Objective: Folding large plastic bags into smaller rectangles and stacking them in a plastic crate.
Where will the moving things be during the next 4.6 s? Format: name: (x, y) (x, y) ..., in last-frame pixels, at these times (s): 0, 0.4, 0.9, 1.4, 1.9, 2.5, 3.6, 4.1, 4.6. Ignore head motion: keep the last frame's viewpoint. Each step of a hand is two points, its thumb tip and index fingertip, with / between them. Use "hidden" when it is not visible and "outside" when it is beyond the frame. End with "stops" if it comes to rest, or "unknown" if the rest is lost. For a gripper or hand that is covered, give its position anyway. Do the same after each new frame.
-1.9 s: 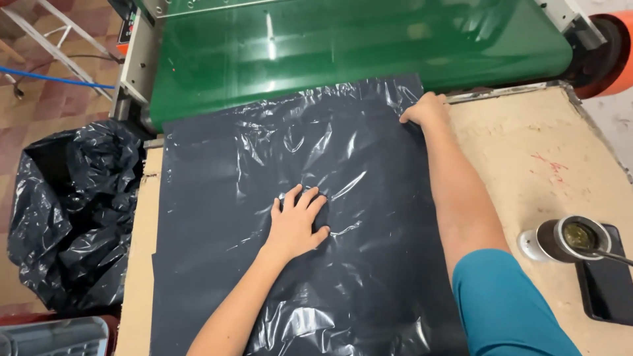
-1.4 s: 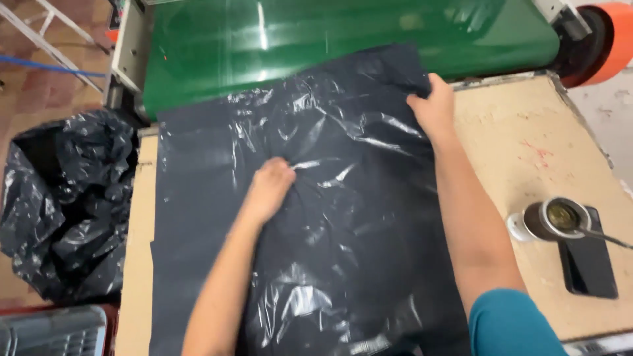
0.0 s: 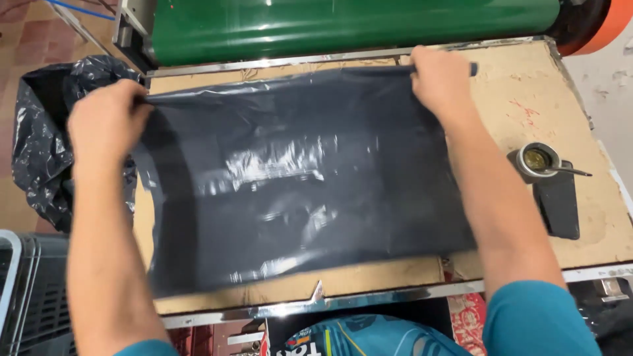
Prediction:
bundle of black plastic bags: (302, 173) (298, 208) (303, 218) (307, 207) (309, 208) (359, 198) (348, 218) outside outside
left hand: (146, 112)/(141, 101) (153, 247)/(147, 243) (316, 212)/(305, 182) (222, 210)/(196, 184) (197, 289)/(211, 280) (282, 225)/(282, 221) (321, 188)/(313, 176) outside outside
right hand: (419, 75)/(419, 72) (439, 193)/(428, 191) (293, 205)/(293, 175) (368, 178)/(386, 149) (276, 282)/(269, 247) (392, 248)/(362, 253) (420, 235)/(426, 225) unknown

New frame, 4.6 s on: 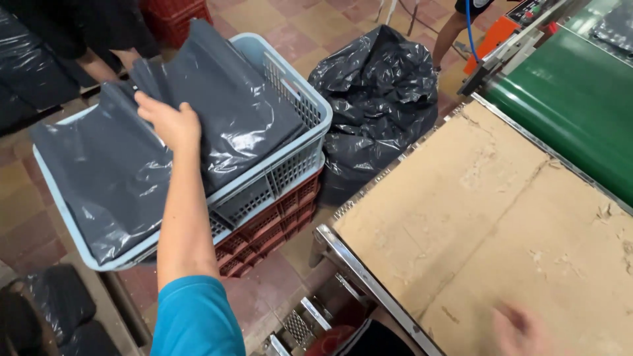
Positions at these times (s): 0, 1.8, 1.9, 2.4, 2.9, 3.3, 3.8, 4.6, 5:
right hand: (461, 295)/(473, 273) outside outside outside outside/(627, 355) outside outside outside outside

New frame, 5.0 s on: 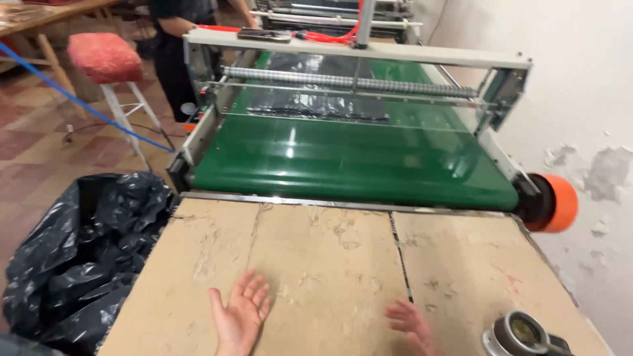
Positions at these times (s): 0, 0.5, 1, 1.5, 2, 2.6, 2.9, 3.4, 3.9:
left hand: (210, 289)/(253, 272) (253, 287)/(264, 287) (261, 290)/(270, 291) (265, 290)/(272, 294) (277, 296)/(281, 297) (276, 297)/(281, 297) (276, 297)/(280, 298) (279, 297)/(282, 299) (300, 270)/(300, 272)
right hand: (410, 329)/(395, 301) (391, 330)/(392, 322) (388, 332)/(389, 324) (388, 333)/(389, 327) (390, 336)/(389, 313) outside (395, 343)/(394, 307) (384, 343)/(385, 308) (382, 346)/(384, 312)

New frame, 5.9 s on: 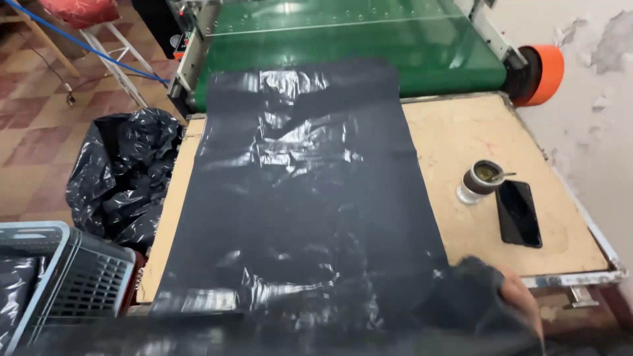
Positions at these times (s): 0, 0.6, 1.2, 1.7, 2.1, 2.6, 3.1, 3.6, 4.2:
bundle of black plastic bags: (302, 213) (297, 158) (300, 184) (297, 195) (295, 179) (299, 188) (305, 213) (306, 222) (313, 228)
left hand: (383, 242)/(376, 245) (175, 212)/(157, 228) (171, 280)/(170, 290) (318, 177)/(308, 153) (320, 167)/(311, 146) (314, 156)/(305, 147) (163, 134)/(202, 145) (231, 146)/(223, 136) (216, 153)/(213, 148)
right hand: (481, 313)/(467, 324) (420, 211)/(438, 210) (449, 260)/(462, 264) (362, 141)/(367, 123) (368, 104)/(396, 98) (378, 102)/(381, 95) (404, 146)/(404, 144) (358, 134)/(359, 126) (387, 130)/(386, 129)

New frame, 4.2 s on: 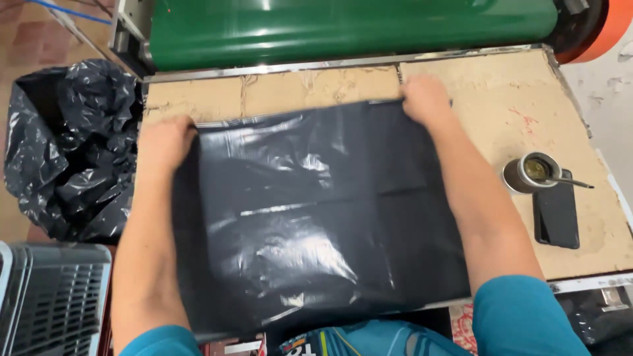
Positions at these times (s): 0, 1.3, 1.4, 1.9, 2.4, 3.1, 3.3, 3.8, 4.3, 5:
bundle of black plastic bags: (316, 213) (304, 221) (306, 219) (318, 217) (329, 276) (363, 224) (358, 223) (369, 222) (41, 345) outside
left hand: (193, 133)/(189, 125) (320, 213)/(312, 182) (319, 226)/(306, 191) (227, 296)/(217, 268) (288, 236)/(301, 256) (294, 220)/(284, 229) (308, 200)/(301, 204) (343, 178)/(331, 168) outside outside
right hand: (406, 97)/(404, 96) (288, 205)/(291, 176) (293, 213)/(301, 180) (332, 236)/(335, 203) (307, 322)/(304, 321) (388, 273)/(375, 265) (405, 247)/(393, 247) (398, 250)/(399, 243) unknown

